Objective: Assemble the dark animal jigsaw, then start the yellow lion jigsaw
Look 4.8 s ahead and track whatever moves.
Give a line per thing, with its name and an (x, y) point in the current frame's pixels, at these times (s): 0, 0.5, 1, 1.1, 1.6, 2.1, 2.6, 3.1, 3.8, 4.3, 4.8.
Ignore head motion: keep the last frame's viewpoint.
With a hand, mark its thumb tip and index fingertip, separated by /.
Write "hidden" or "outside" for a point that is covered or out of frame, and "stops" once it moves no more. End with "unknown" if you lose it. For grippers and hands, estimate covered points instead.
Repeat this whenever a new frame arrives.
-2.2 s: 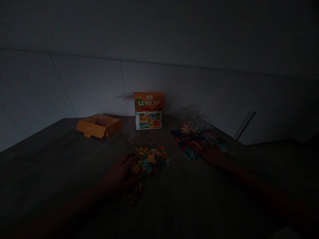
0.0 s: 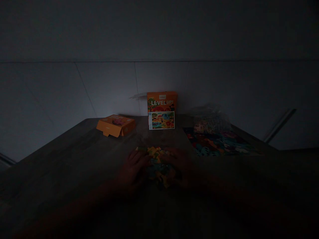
pile of loose colourful jigsaw pieces: (158, 164) (155, 161) (153, 156) (154, 156) (154, 155) (154, 157) (151, 153) (149, 153) (148, 155) (154, 155) (155, 154)
left hand: (145, 172)/(152, 157) (143, 162)/(141, 151) (141, 159)/(141, 151) (138, 156)/(139, 150) (138, 160)/(139, 153) (141, 160)/(141, 153) (151, 181)/(162, 169) (141, 173)/(154, 160) (120, 153)/(120, 151) (137, 166)/(141, 157) (135, 165)/(137, 154)
right hand: (166, 179)/(161, 157) (168, 177)/(162, 164) (168, 160)/(162, 154) (170, 157)/(164, 152) (173, 155)/(167, 149) (167, 166)/(161, 161) (167, 172)/(157, 169) (174, 156)/(173, 144) (173, 154)/(173, 145) (167, 173)/(157, 170) (163, 196)/(151, 182)

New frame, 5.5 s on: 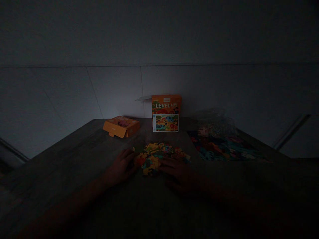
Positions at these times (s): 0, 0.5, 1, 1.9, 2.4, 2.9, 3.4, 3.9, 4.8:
pile of loose colourful jigsaw pieces: (158, 157) (154, 155) (152, 155) (151, 157) (149, 157) (145, 154) (151, 158) (151, 158) (151, 161)
left hand: (137, 164)/(140, 154) (144, 186)/(155, 174) (130, 166)/(141, 158) (138, 169)/(147, 161) (140, 168)/(143, 152) (141, 186)/(152, 170) (139, 179)/(148, 167) (144, 179)/(154, 170) (140, 170)/(144, 161)
right hand: (167, 183)/(158, 169) (167, 171)/(164, 156) (161, 157)/(161, 146) (167, 157)/(160, 147) (155, 147)/(158, 141) (153, 135)/(154, 137) (170, 150)/(169, 144) (159, 160)/(158, 154) (161, 164)/(159, 158)

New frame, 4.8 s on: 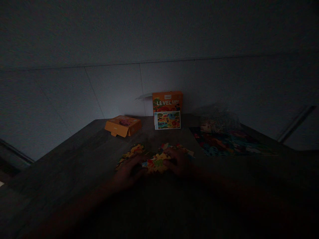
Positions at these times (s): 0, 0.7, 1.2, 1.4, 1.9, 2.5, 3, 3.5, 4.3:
pile of loose colourful jigsaw pieces: (155, 159) (155, 158) (157, 157) (155, 157) (158, 154) (156, 155) (158, 155) (160, 154) (155, 148)
red and yellow spiky-patterned jigsaw section: hidden hidden hidden hidden (150, 163) (161, 183) (169, 182) (160, 188) (172, 200)
left hand: (144, 168)/(148, 160) (141, 169)/(145, 164) (142, 163)/(146, 156) (146, 169)/(147, 170) (143, 161)/(142, 168) (145, 179)/(151, 179) (136, 168)/(140, 165) (145, 165)/(147, 150) (156, 194)/(154, 184)
right hand: (165, 161)/(163, 156) (161, 172)/(153, 164) (161, 166)/(159, 162) (160, 166)/(156, 160) (171, 148)/(170, 140) (163, 185)/(175, 186) (173, 180)/(185, 182) (157, 197)/(157, 187) (169, 152)/(168, 142)

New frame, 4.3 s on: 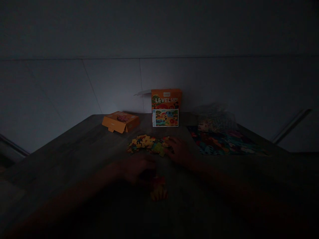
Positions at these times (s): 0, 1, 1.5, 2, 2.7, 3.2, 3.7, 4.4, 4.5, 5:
pile of loose colourful jigsaw pieces: (152, 145) (156, 146) (155, 149) stops
left hand: (151, 189)/(149, 179) (150, 151)/(147, 143) (149, 152)/(150, 147) (144, 147)/(144, 142) (138, 143)/(139, 139) (143, 147)/(146, 142) (142, 146)/(145, 142) (146, 152)/(144, 143) (146, 152)/(143, 143) (144, 152)/(143, 144)
right hand: (166, 149)/(165, 140) (167, 149)/(166, 142) (166, 146)/(166, 139) (162, 153)/(159, 145) (164, 152)/(158, 148) (159, 160)/(154, 153) (158, 160)/(154, 153) (159, 158)/(155, 152) (160, 157)/(156, 151) (157, 163)/(153, 159)

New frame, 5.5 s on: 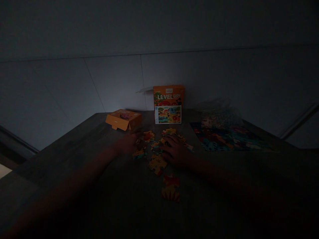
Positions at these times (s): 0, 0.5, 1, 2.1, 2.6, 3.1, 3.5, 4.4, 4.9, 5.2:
left hand: (144, 143)/(145, 138) (145, 142)/(145, 142) (150, 151)/(155, 142) (154, 160)/(159, 146) (156, 165)/(162, 149) (155, 161)/(159, 145) (153, 157)/(157, 146) (158, 163)/(163, 152) (147, 141)/(148, 134) (146, 143)/(147, 138)
right hand: (163, 154)/(159, 148) (162, 155)/(159, 148) (166, 150)/(162, 143) (165, 155)/(163, 146) (167, 158)/(160, 145) (167, 150)/(164, 141) (165, 149)/(165, 144) (170, 144)/(166, 137) (174, 142)/(174, 140) (173, 143)/(174, 140)

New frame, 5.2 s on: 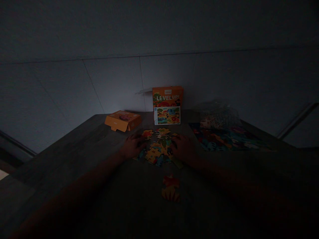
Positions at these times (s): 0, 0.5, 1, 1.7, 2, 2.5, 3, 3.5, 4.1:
red and orange jigsaw piece: hidden hidden (148, 135) (148, 135) (148, 135) (148, 135) (148, 135) (147, 135) (140, 127)
left hand: (146, 144)/(146, 139) (148, 148)/(153, 144) (141, 140)/(140, 139) (140, 140)/(138, 139) (140, 140)/(138, 139) (139, 139)/(138, 138) (139, 140)/(139, 138) (140, 140)/(138, 140) (139, 134)/(137, 136)
right hand: (172, 144)/(173, 141) (172, 144)/(173, 142) (171, 144)/(171, 141) (160, 165)/(154, 157) (162, 156)/(158, 152) (161, 163)/(156, 158) (160, 164)/(157, 158) (160, 168)/(155, 165) (159, 164)/(153, 150)

